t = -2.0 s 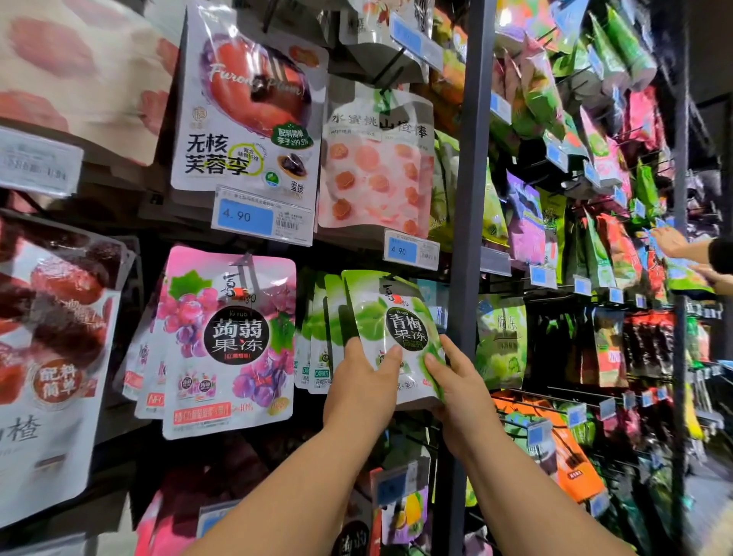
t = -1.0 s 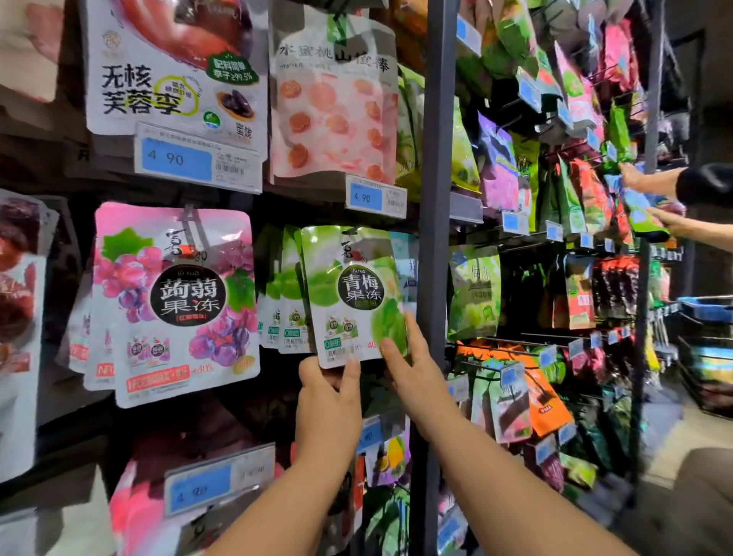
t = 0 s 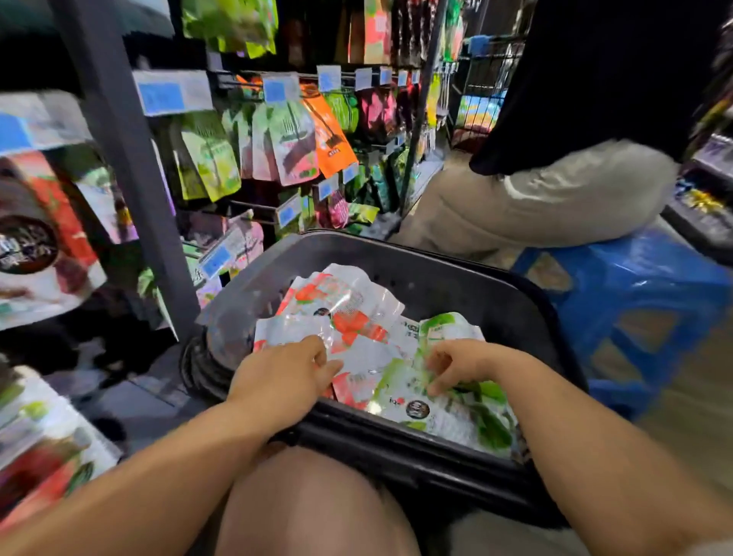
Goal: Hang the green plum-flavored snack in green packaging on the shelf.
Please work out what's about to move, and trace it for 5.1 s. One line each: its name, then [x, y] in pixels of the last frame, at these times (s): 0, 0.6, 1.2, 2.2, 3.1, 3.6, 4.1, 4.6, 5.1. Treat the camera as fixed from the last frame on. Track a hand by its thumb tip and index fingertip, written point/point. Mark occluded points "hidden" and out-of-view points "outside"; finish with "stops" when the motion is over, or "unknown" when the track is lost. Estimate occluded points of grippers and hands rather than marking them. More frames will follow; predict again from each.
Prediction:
green plum jelly pouch: [429, 406] [403, 368] [394, 366] [385, 348] [320, 289] [315, 304] [317, 300] [306, 291] [305, 287]
green plum jelly pouch: hidden hidden [442, 368] [442, 368] [442, 368] [443, 358] [437, 337] [442, 305] [425, 318]
left hand: [340, 351]/[317, 359] [337, 352]/[312, 366] [335, 351]/[310, 365] [342, 357]/[314, 367] [349, 345]/[343, 322] [349, 350]/[337, 319] [342, 346]/[336, 321] stops
right hand: [427, 397]/[427, 371] [405, 342]/[429, 346] [371, 361]/[409, 361] [396, 341]/[391, 335] [404, 324]/[405, 318] [439, 400]/[446, 358] [454, 344]/[444, 344] [468, 273]/[474, 270] [444, 307]/[473, 277]

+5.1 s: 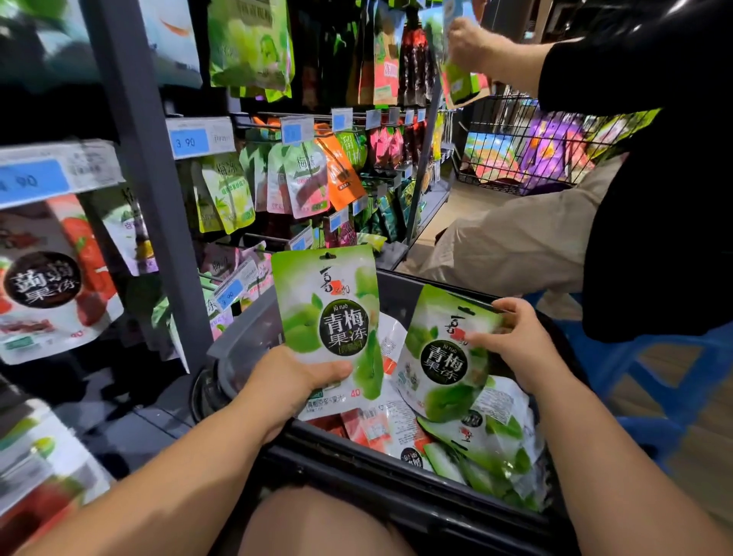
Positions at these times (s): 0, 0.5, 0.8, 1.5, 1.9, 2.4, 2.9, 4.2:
green plum jelly pouch: [332, 330] [329, 333] [320, 328] [121, 247] outside hidden hidden hidden
left hand: [355, 375]/[346, 356] [357, 374]/[347, 352] [348, 369]/[338, 346] [212, 266]/[219, 247] [74, 207]/[16, 131] unknown
right hand: [459, 339]/[487, 308] [433, 368]/[445, 361] [435, 367]/[448, 351] [274, 225]/[272, 225] [11, 169]/[101, 67] outside outside outside

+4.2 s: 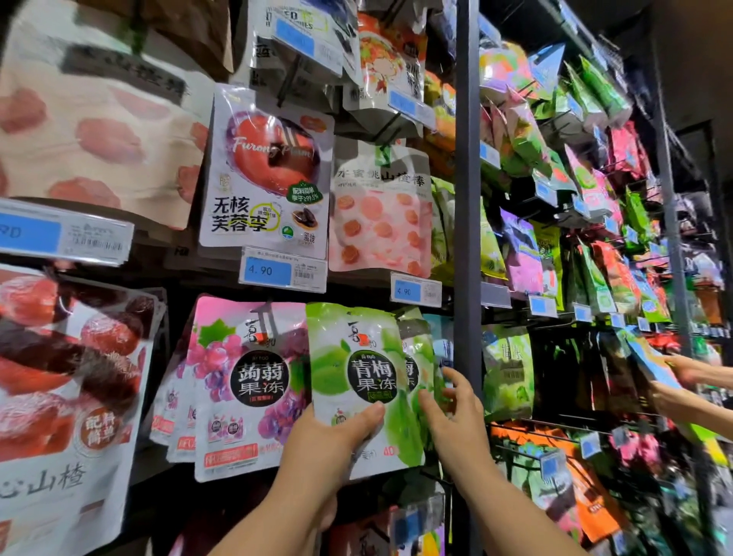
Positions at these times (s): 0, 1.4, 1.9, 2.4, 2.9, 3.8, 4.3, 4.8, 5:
green plum jelly pouch: [363, 387] [399, 376] [397, 376] [372, 372] [367, 371] [391, 374] [433, 437] stops
left hand: [381, 420]/[374, 395] [401, 387]/[350, 350] [414, 395]/[380, 352] [384, 389]/[359, 350] [377, 389]/[353, 353] [391, 443]/[356, 407] outside outside outside
right hand: [419, 390]/[435, 370] [419, 384]/[431, 356] [416, 383]/[430, 357] [395, 382]/[398, 372] [387, 385]/[385, 390] [421, 427]/[424, 400] outside outside outside

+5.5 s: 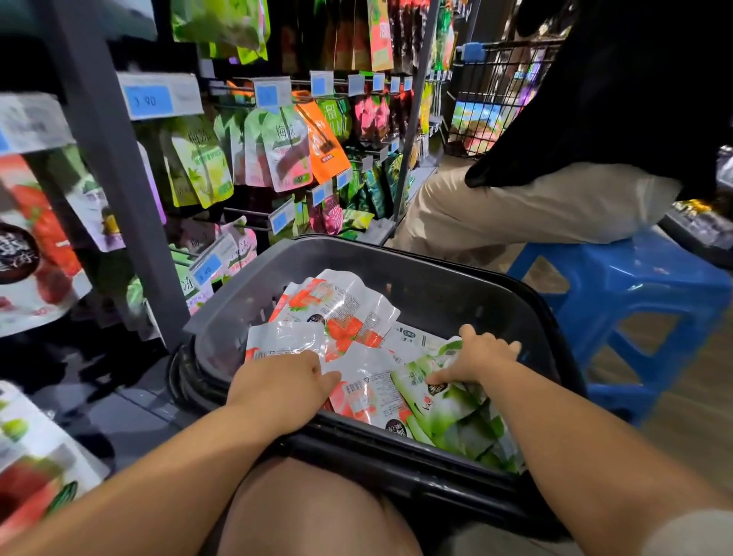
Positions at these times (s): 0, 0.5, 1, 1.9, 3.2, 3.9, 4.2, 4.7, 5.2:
green plum jelly pouch: [442, 395] [402, 342] [364, 342] [329, 286] [273, 317] [250, 311] [273, 317] [258, 296] [42, 160]
green plum jelly pouch: hidden [445, 408] [445, 408] [445, 408] [434, 403] [393, 330] [392, 327] [414, 286] [312, 183]
left hand: [336, 362]/[313, 379] [337, 364]/[313, 380] [337, 362]/[312, 376] [357, 366]/[314, 374] [299, 327]/[291, 338] [298, 325]/[287, 334] [299, 325]/[287, 334] [297, 322]/[294, 320] [211, 247]/[212, 238]
right hand: [423, 381]/[464, 336] [434, 337]/[455, 348] [399, 373]/[416, 334] [412, 293]/[406, 303] [449, 387]/[459, 356] [408, 364]/[431, 343] [398, 382]/[425, 341] [429, 307]/[422, 298] [330, 254]/[318, 229]

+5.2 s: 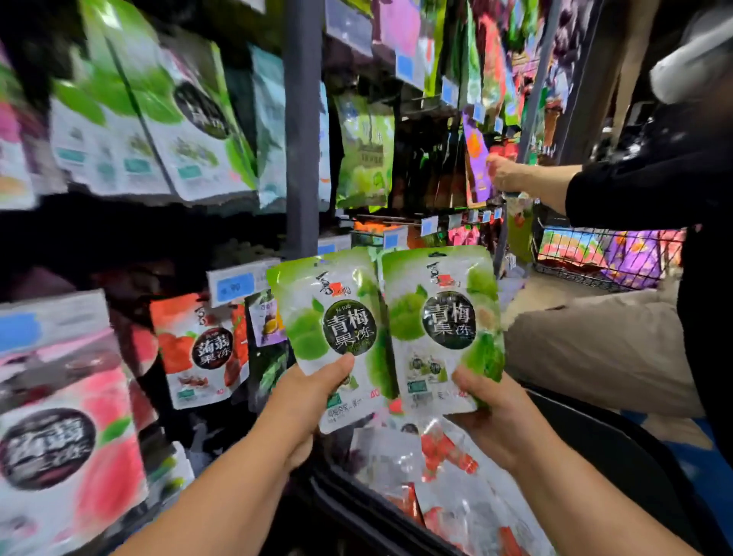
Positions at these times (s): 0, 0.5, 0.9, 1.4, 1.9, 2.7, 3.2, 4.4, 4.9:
green plum jelly pouch: [336, 337] [212, 250] [127, 167] [73, 142] [59, 140] [127, 143] [206, 112] [193, 120] [186, 118]
green plum jelly pouch: [442, 329] [299, 245] [228, 131] [202, 89] [183, 94] [199, 73] hidden hidden hidden
left hand: [352, 360]/[352, 351] [253, 263]/[250, 266] [138, 173]/[137, 180] [48, 132]/[54, 142] [33, 125]/[35, 132] [108, 137]/[95, 131] [170, 82]/[149, 94] [173, 117]/[124, 53] [169, 125]/[113, 68]
right hand: [453, 384]/[430, 352] [315, 302]/[329, 261] [251, 181]/[269, 169] [228, 133]/[244, 121] [219, 130]/[228, 125] [226, 130]/[217, 165] [228, 135]/[240, 125] [216, 132]/[238, 113] [213, 142]/[239, 112]

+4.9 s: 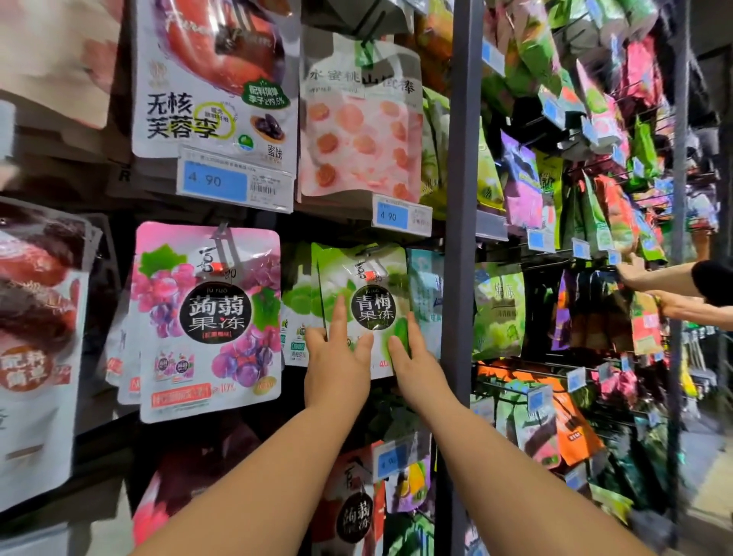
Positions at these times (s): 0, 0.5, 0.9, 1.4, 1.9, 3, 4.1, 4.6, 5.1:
left hand: [366, 328]/[336, 292] [388, 384]/[364, 349] outside outside outside outside outside outside outside
right hand: [391, 334]/[408, 306] [419, 384]/[428, 342] outside outside outside outside outside outside outside

